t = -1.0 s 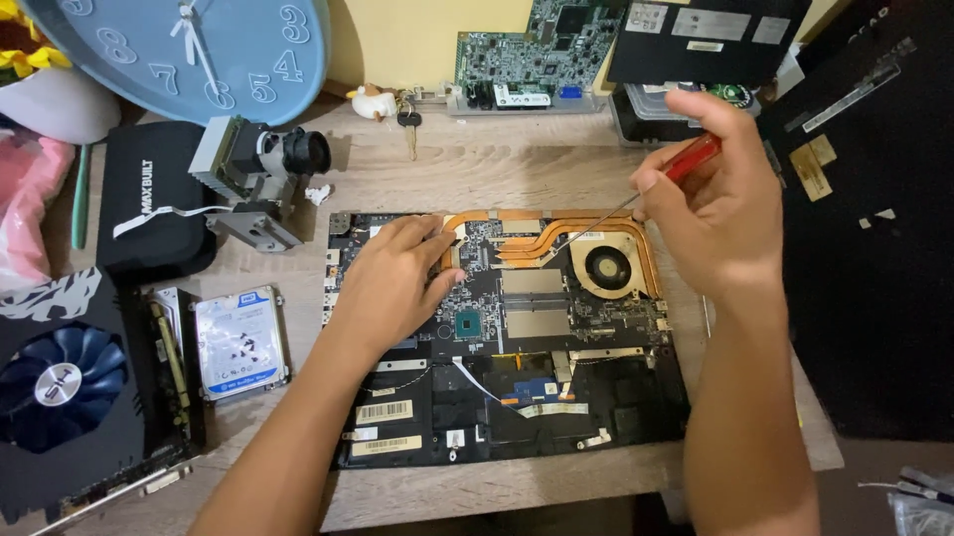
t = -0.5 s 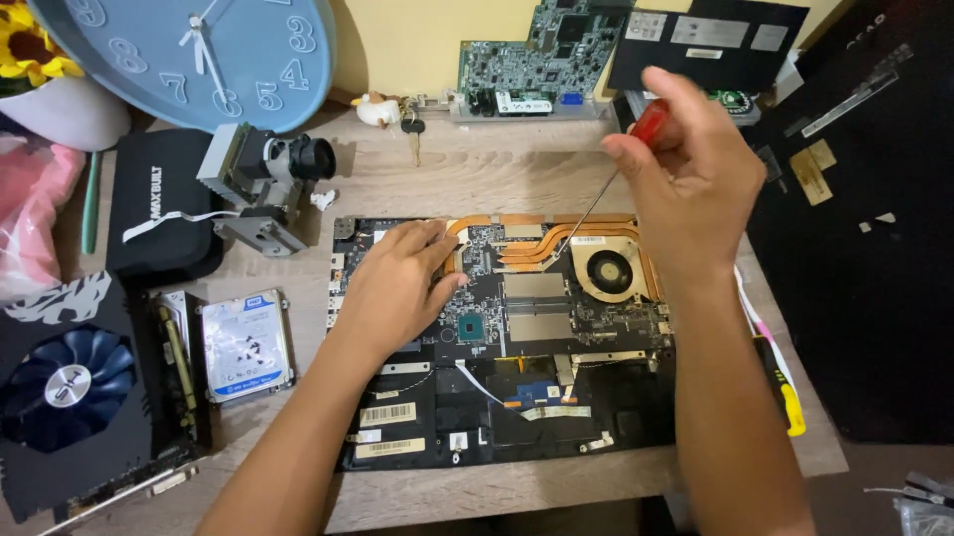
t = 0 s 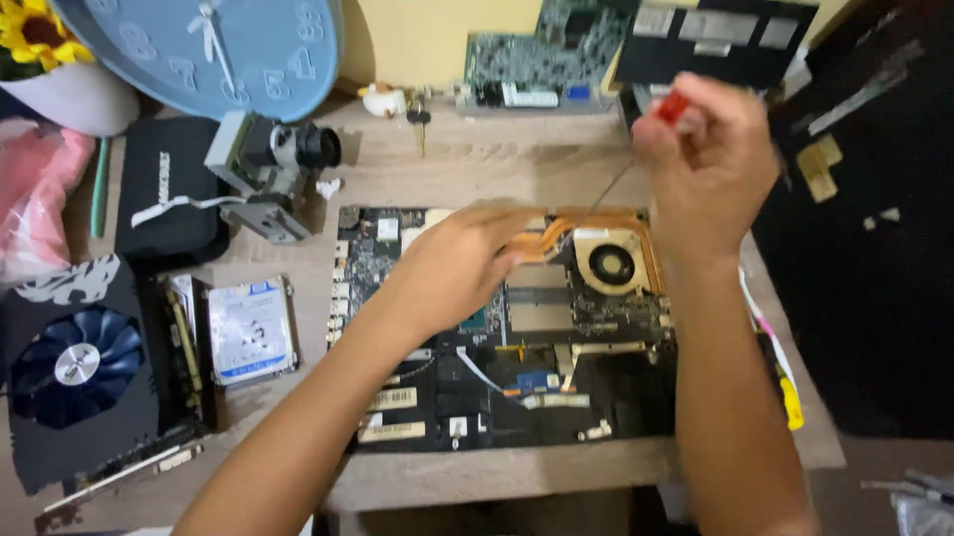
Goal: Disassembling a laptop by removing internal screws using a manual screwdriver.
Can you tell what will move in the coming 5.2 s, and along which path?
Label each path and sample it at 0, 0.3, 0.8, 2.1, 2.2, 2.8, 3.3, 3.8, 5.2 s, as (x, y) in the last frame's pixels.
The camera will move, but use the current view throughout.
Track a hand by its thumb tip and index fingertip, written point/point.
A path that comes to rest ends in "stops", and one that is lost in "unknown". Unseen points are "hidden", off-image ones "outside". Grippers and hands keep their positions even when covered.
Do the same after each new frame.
red-handled screwdriver: (628, 165) (639, 158) (631, 170) (619, 171) (620, 170) (641, 176) (741, 143) (747, 145) (739, 139)
left hand: (521, 250)/(515, 236) (625, 185)/(635, 193) (618, 189)/(624, 199) (583, 225)/(582, 227) (572, 231)/(571, 234) (558, 242)/(560, 221) (573, 233)/(565, 222) (546, 238)/(570, 217) (253, 298)/(242, 306)
right hand: (640, 113)/(680, 84) (675, 133)/(682, 81) (635, 145)/(705, 68) (612, 184)/(629, 120) (613, 185)/(629, 122) (624, 187)/(641, 123) (717, 147)/(769, 88) (733, 140)/(781, 88) (706, 143)/(753, 95)

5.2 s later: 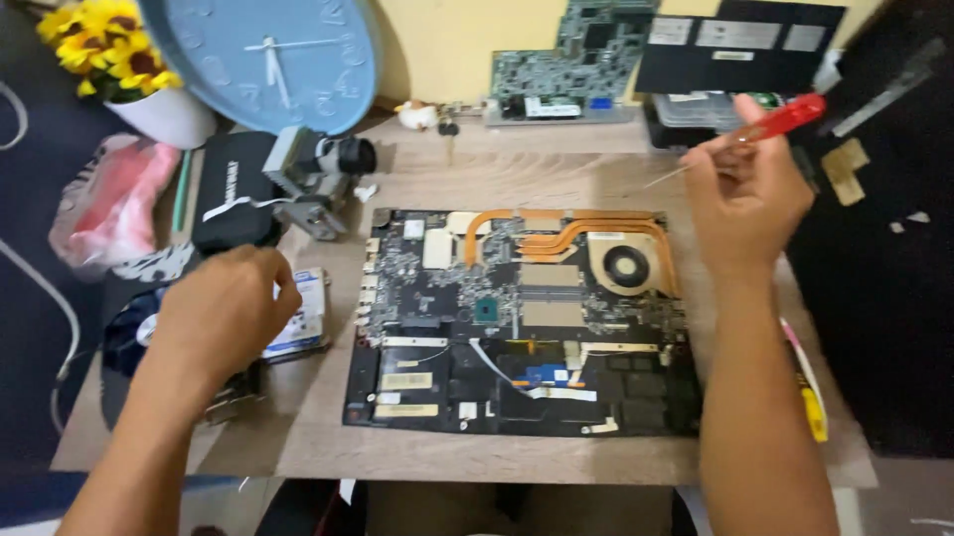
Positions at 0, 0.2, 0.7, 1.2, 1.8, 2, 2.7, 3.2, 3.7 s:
red-handled screwdriver: (730, 143) (716, 152) (719, 150) (719, 151) (721, 152) (724, 155) (798, 142) (823, 135) (763, 200)
left hand: (287, 281)/(279, 288) (277, 306)/(268, 317) (279, 311)/(272, 321) (416, 248)/(413, 252) (495, 222)/(497, 218) (489, 216)/(490, 214) (511, 213)/(508, 214) (539, 204)/(500, 227) (524, 211)/(503, 226)
right hand: (699, 148)/(742, 101) (694, 145)/(729, 105) (696, 148)/(731, 103) (704, 143)/(735, 103) (698, 147)/(741, 105) (704, 148)/(746, 104) (768, 134)/(824, 98) (790, 133)/(841, 93) (760, 181)/(764, 157)

